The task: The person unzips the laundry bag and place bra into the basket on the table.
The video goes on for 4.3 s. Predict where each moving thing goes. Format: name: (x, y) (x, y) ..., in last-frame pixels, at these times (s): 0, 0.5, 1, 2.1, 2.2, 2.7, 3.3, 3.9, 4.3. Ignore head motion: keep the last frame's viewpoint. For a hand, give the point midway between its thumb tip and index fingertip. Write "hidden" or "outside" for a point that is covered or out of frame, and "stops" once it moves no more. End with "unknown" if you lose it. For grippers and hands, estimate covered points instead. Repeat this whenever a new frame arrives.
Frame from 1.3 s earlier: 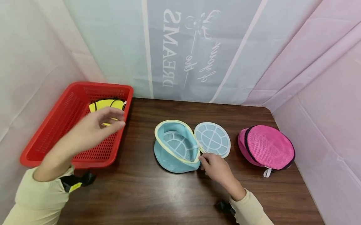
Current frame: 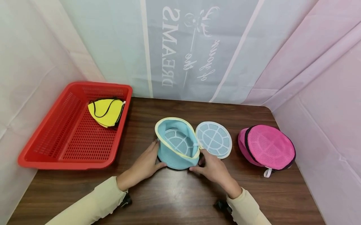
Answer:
light blue mesh laundry bag: (182, 142) (182, 137) (182, 129) (182, 118) stops
left hand: (165, 153) (166, 147) (167, 137) unknown
right hand: (197, 164) (197, 158) (196, 147) (195, 135) (195, 135) (195, 135) (200, 134) (228, 133) (255, 134)

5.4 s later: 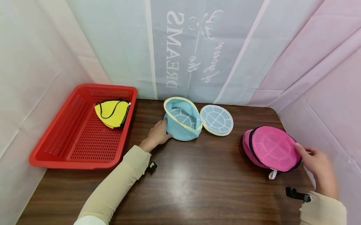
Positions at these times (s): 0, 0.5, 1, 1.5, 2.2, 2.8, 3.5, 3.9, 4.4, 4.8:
pink mesh laundry bag: (273, 149) (272, 150) (271, 151) (265, 154) (247, 159) (227, 160) (211, 163) (204, 158) (200, 157) (201, 157)
left hand: (172, 126) (171, 126) (171, 126) (171, 126) (168, 126) (186, 154) (191, 164) (184, 155) (181, 152) (181, 167)
right hand: (307, 149) (302, 151) (299, 153) (287, 155) (269, 156) (249, 158) (231, 159) (226, 154) (222, 153) (222, 152)

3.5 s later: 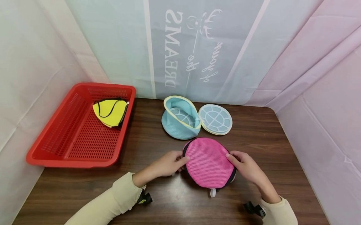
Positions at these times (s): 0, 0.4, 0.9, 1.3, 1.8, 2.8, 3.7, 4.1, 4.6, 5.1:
pink mesh laundry bag: (209, 162) (202, 158) stops
left hand: (190, 163) (183, 154) (179, 152) (179, 166) (190, 179) (191, 175) (194, 178) stops
right hand: (229, 159) (224, 153) (220, 152) (221, 152) (221, 151) (228, 162) (214, 189) (211, 187) (211, 189) (214, 191)

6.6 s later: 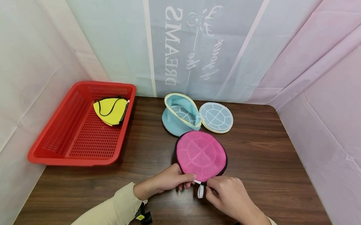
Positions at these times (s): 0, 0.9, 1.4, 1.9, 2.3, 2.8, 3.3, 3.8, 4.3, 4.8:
left hand: (197, 183) (196, 184) (196, 184) (196, 184) (194, 184) (193, 184) (191, 183) (185, 175) (181, 166) (183, 171)
right hand: (215, 195) (220, 193) (227, 190) (233, 186) (240, 179) (241, 167) (242, 171) (237, 180) (231, 188) (226, 188)

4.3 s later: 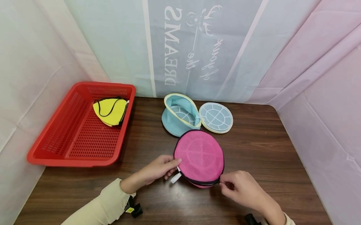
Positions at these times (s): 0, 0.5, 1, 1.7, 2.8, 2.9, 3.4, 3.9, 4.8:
left hand: (179, 168) (182, 173) (182, 178) (190, 184) stops
right hand: (229, 190) (225, 190) (223, 191) (211, 194) (205, 195) (205, 196) (207, 194) (208, 193) (217, 193)

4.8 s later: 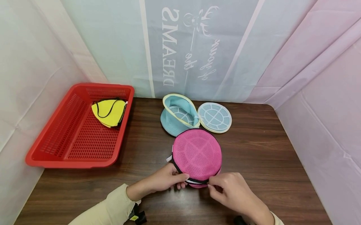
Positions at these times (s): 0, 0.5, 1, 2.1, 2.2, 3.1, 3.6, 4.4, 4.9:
left hand: (189, 184) (188, 183) (187, 183) (184, 185) (184, 184) (182, 177) (178, 169) (175, 159) (175, 158)
right hand: (217, 192) (225, 189) (232, 185) (241, 169) (241, 169) (239, 175) (237, 182) (226, 191) (219, 194)

